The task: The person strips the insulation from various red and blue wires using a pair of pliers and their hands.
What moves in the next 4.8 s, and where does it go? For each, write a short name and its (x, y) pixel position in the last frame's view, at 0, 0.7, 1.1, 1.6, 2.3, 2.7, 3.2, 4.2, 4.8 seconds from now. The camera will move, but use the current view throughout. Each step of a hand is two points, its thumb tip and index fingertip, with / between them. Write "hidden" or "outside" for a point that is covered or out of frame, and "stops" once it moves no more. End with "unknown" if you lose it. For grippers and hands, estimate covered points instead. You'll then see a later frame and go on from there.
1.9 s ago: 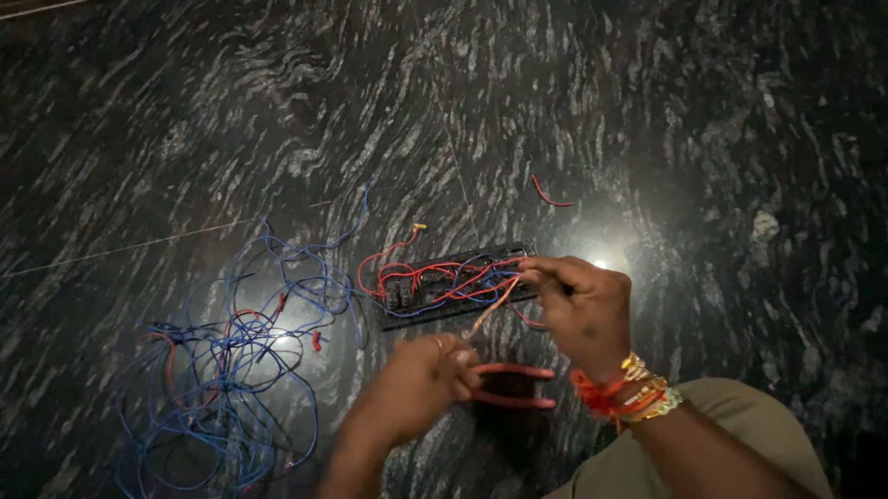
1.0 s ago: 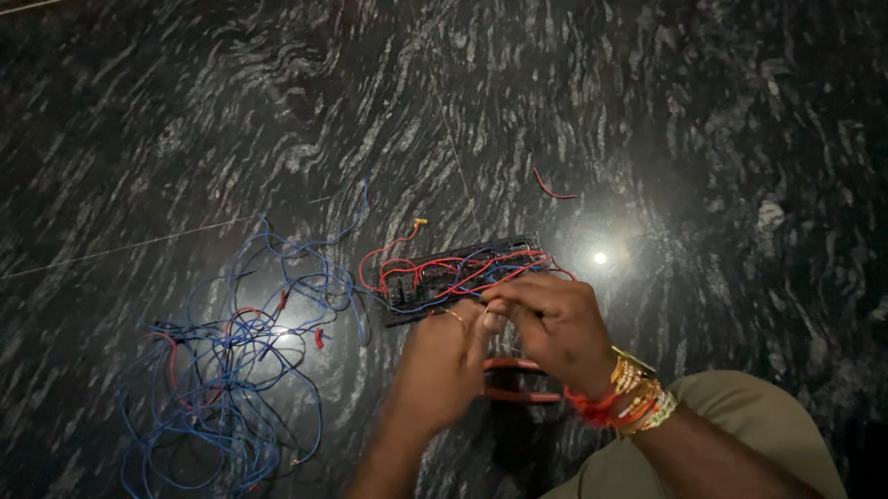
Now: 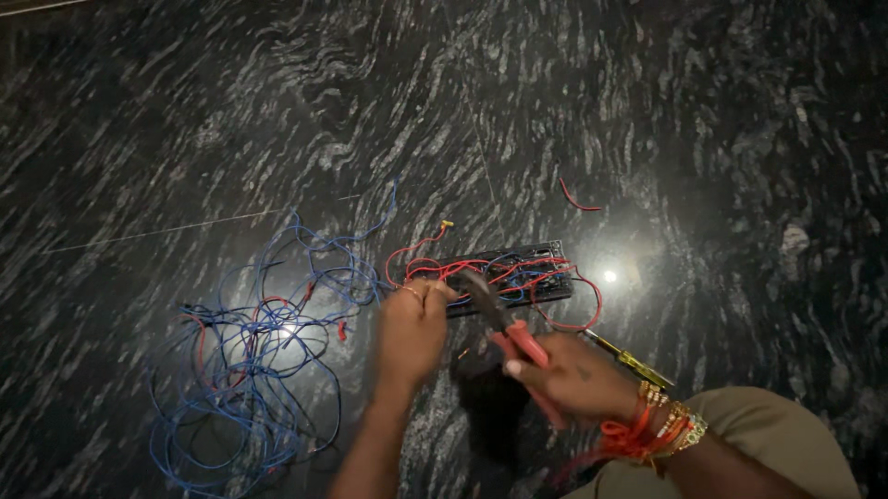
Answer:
red-handled pliers: (511, 335) (510, 322) (511, 321) (533, 299) (487, 412) stops
red wire with bare copper ends: (447, 291) (463, 317) (464, 312) (476, 315) (457, 344) (487, 345) (490, 317) (462, 353) (403, 302)
left hand: (434, 289)/(447, 293) (475, 302)/(462, 310) (495, 324)/(462, 334) (501, 314)/(475, 336) (456, 329)/(465, 292) (483, 333)/(502, 334) (464, 325)/(478, 334) (436, 337)/(437, 338) (308, 292)/(304, 294)
right hand: (512, 368)/(534, 388) (522, 347)/(522, 343) (516, 357)/(521, 358) (528, 323)/(523, 333) (512, 435)/(486, 394) (507, 329)/(495, 330) (525, 296)/(514, 299) (523, 317)/(523, 284) (516, 323)/(505, 340)

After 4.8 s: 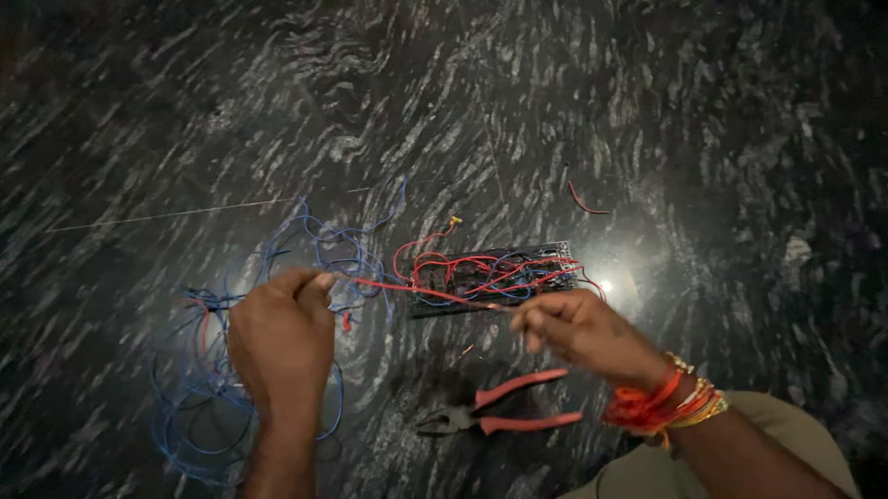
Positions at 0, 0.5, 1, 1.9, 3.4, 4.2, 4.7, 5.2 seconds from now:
red-handled pliers: (494, 410) (494, 410) (494, 410) (494, 410) (474, 410) (471, 411) (495, 351) (489, 347)
red wire with bare copper ends: (416, 291) (509, 364) (504, 337) (494, 320) (430, 285) (411, 274) (415, 274) (423, 278)
left hand: (324, 276)/(318, 278) (397, 287)/(375, 266) (510, 366)/(508, 371) (498, 340)/(492, 338) (439, 294)/(445, 294) (420, 282)/(425, 282) (425, 289)/(429, 289) (432, 291)/(436, 292)
right hand: (527, 316)/(514, 333) (531, 312)/(524, 316) (542, 290)/(531, 291) (511, 316)/(496, 317) (484, 429)/(472, 386) (489, 431)/(474, 422) (495, 384)/(493, 393) (488, 370)/(481, 369)

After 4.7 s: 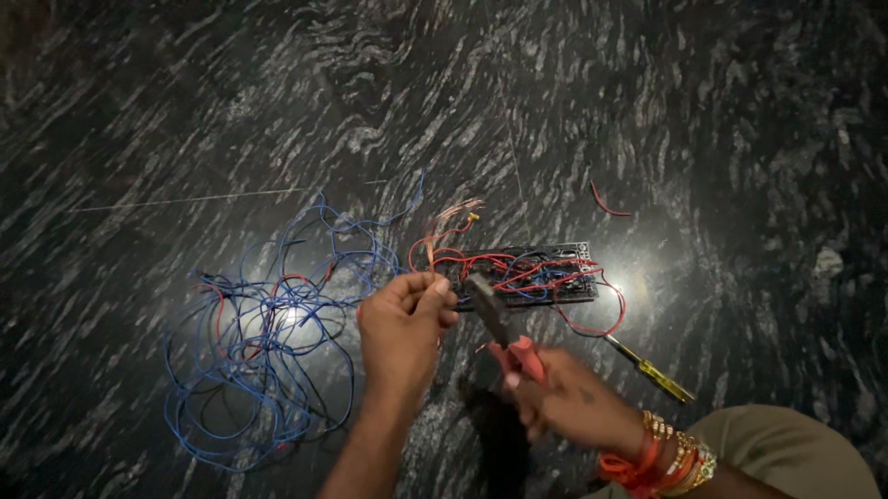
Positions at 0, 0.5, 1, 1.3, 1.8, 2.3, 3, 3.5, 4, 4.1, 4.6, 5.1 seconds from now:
red-handled pliers: (512, 349) (506, 345) (508, 340) (514, 339) (514, 341) (513, 338) (639, 241) (649, 241) (505, 428) (508, 440) (528, 454) (526, 336)
red wire with bare copper ends: (431, 269) (439, 273) (444, 274) (464, 290) (467, 299) (468, 305) (553, 398) (265, 252) (328, 235) (335, 234) (355, 241) (434, 262)
left hand: (441, 284)/(445, 284) (449, 286)/(453, 287) (451, 285)/(455, 287) (471, 298)/(477, 304) (478, 306)/(480, 317) (479, 315)/(481, 328) (549, 415)/(548, 415) (281, 255)/(286, 258) (339, 242)/(349, 248) (347, 242)/(355, 247) (365, 246)/(374, 255) (440, 280)/(443, 284)
right hand: (510, 382)/(508, 392) (504, 368)/(496, 367) (505, 361)/(491, 343) (501, 358)/(502, 364) (499, 357)/(516, 377) (494, 349)/(509, 372) (614, 234)/(606, 257) (625, 238)/(624, 252) (511, 455)/(526, 460) (511, 473)/(536, 459) (554, 489)/(547, 487) (524, 358)/(510, 375)

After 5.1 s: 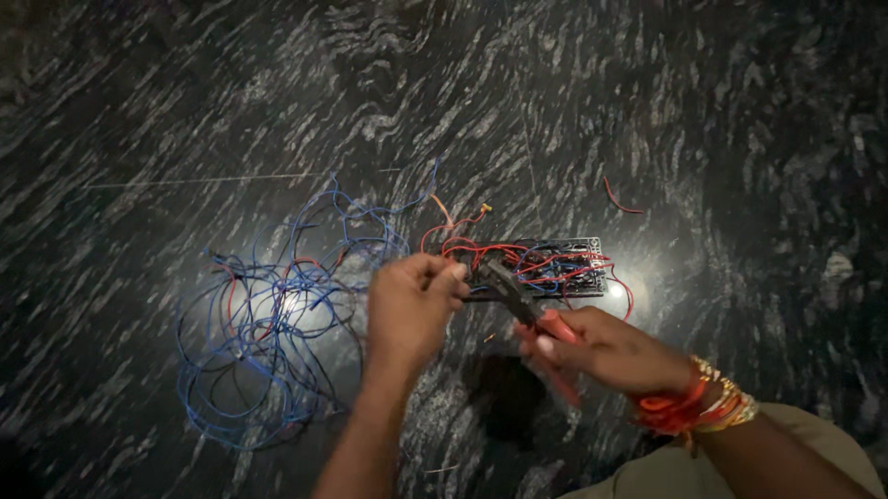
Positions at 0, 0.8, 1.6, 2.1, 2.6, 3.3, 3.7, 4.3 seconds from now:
red-handled pliers: (542, 324) (550, 306) (543, 310) (548, 310) (564, 289) (570, 296) (556, 304) (560, 300)
red wire with bare copper ends: (451, 249) (484, 269) (479, 266) (486, 268) (508, 308) (455, 268) (480, 279) (484, 280)
left hand: (456, 267)/(458, 272) (488, 288)/(486, 296) (484, 284)/(485, 291) (492, 286)/(492, 292) (505, 318)/(502, 331) (456, 288)/(456, 295) (483, 298)/(480, 305) (484, 302)/(480, 307)
right hand: (539, 346)/(523, 363) (540, 327)/(533, 318) (536, 333)/(526, 331) (527, 324)/(544, 344) (551, 284)/(554, 303) (554, 308)/(549, 324) (536, 318)/(532, 329) (538, 314)/(532, 319)

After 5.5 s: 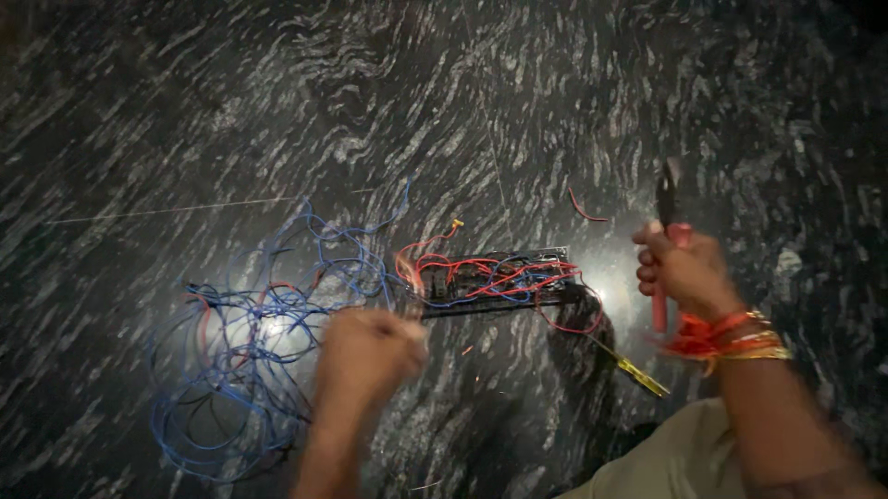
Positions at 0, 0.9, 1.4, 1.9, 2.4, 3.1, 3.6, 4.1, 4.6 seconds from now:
red-handled pliers: (672, 234) (492, 356) (500, 369) (512, 404) (524, 328) (514, 335) (573, 282) (546, 323) (497, 384)
red wire with bare copper ends: (418, 301) (358, 246) (358, 244) (375, 244) (440, 268) (454, 283) (474, 322) (354, 254) (364, 249)
left hand: (418, 335)/(418, 343) (370, 255)/(372, 260) (368, 253)/(371, 258) (386, 256)/(390, 258) (440, 288)/(438, 292) (453, 305)/(445, 308) (470, 341)/(464, 350) (359, 270)/(356, 270) (372, 261)/(370, 265)
right hand: (642, 237)/(634, 242) (488, 369)/(499, 362) (480, 377)/(502, 402) (505, 422)/(520, 429) (515, 351)/(500, 348) (502, 353)/(495, 354) (550, 289)/(555, 314) (537, 346)/(535, 358) (486, 406)/(506, 408)

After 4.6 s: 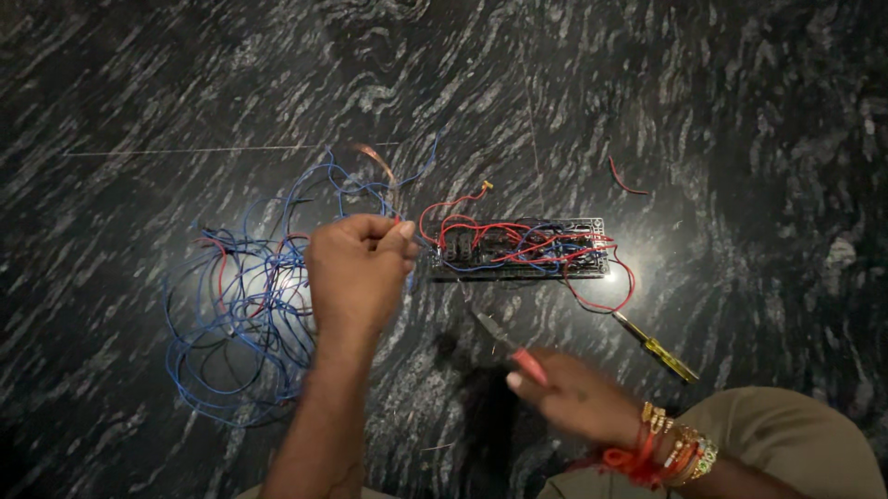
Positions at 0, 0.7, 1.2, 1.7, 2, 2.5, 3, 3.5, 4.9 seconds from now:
red-handled pliers: (523, 360) (567, 322) (561, 301) (559, 305) (556, 304) (562, 309) (712, 232) (549, 329) (567, 298)
red wire with bare copper ends: (398, 212) (472, 243) (490, 262) (486, 266) (487, 268) (491, 262) (466, 269) (362, 202) (494, 261)
left hand: (407, 225)/(404, 230) (468, 264)/(461, 268) (488, 287)/(475, 285) (490, 289)/(474, 283) (491, 289)/(475, 285) (489, 281)/(476, 284) (460, 297)/(451, 296) (372, 219)/(357, 220) (496, 280)/(483, 289)
right hand: (512, 381)/(531, 385) (563, 349)/(562, 351) (552, 330)/(544, 320) (550, 328)/(546, 316) (545, 326)/(544, 317) (542, 322)/(546, 335) (678, 233)/(678, 243) (535, 337)/(554, 358) (548, 315)/(560, 324)

